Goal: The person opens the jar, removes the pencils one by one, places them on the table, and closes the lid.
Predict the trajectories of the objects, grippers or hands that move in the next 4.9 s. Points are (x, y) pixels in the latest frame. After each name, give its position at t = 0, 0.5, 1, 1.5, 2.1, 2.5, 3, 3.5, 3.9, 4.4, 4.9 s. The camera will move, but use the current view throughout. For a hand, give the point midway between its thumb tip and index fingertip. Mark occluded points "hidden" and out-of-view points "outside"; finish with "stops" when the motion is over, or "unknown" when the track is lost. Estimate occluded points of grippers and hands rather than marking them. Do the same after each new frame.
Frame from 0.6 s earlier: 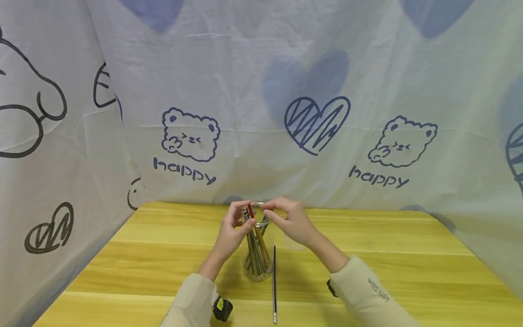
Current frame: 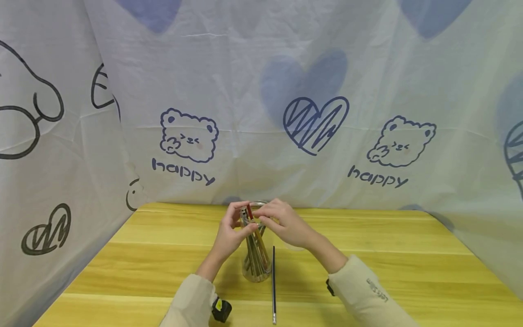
yellow pencil: (258, 245) (258, 245) (258, 244) (259, 243) (261, 236) (262, 227) (266, 215) (271, 208) (277, 198) (284, 188) (293, 181)
right hand: (254, 214) (253, 220) (255, 219) (256, 216) (260, 205) (263, 198) (267, 188) (273, 184) (282, 175) (293, 163) (307, 152)

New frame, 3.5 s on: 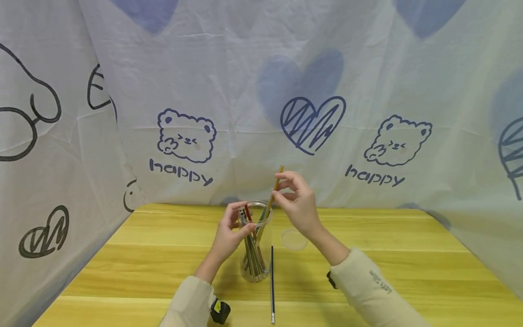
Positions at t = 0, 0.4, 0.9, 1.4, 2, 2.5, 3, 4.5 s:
yellow pencil: (269, 208) (275, 198) (282, 188) (291, 181) (291, 192) (286, 207) (287, 212) (282, 245)
right hand: (271, 184) (279, 175) (291, 163) (304, 152) (300, 163) (294, 176) (294, 183) (285, 210)

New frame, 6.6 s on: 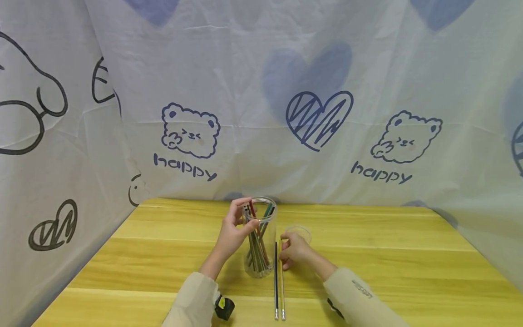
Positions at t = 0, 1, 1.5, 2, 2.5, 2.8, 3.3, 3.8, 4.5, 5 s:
right hand: (278, 243) (279, 245) (278, 230) (279, 210) (276, 200) (276, 201) (274, 202) (267, 205) (262, 206) (264, 197)

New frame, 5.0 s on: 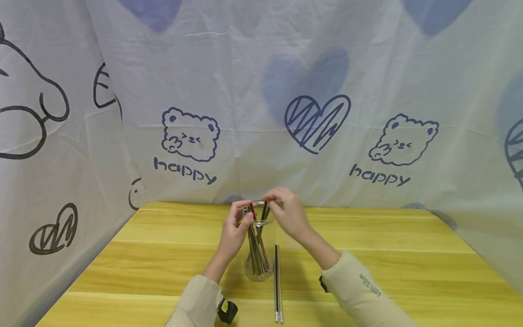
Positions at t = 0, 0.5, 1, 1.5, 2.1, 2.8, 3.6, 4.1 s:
blue striped pencil: (262, 228) (268, 215) (271, 208) (280, 200) (289, 194) (304, 187) (308, 194) (303, 206)
right hand: (264, 199) (269, 186) (275, 181) (288, 173) (307, 165) (325, 161) (329, 166) (319, 177)

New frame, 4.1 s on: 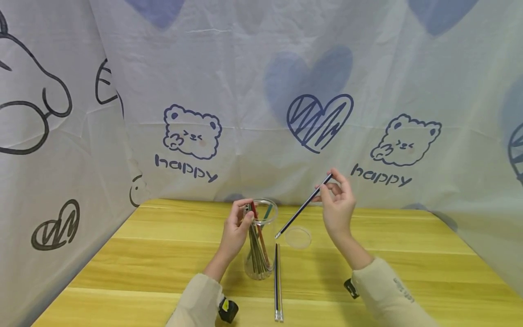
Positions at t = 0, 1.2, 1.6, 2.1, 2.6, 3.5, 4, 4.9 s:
blue striped pencil: (304, 205) (290, 234) (287, 243) (287, 256) (286, 266) (285, 277) (284, 280) (283, 282)
right hand: (321, 176) (299, 199) (292, 206) (286, 217) (282, 226) (280, 241) (281, 243) (281, 237)

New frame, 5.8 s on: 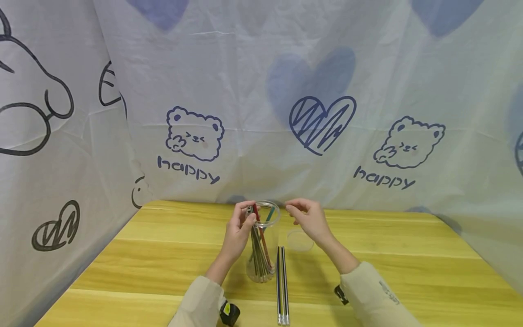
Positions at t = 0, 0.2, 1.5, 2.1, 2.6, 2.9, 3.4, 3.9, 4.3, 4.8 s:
black striped pencil: hidden hidden hidden hidden (263, 243) (263, 243) (263, 241) (264, 232) (268, 220) (273, 208)
right hand: (283, 204) (278, 201) (257, 212) (255, 213) (259, 214) (259, 214) (259, 209) (263, 198) (267, 188) (276, 183)

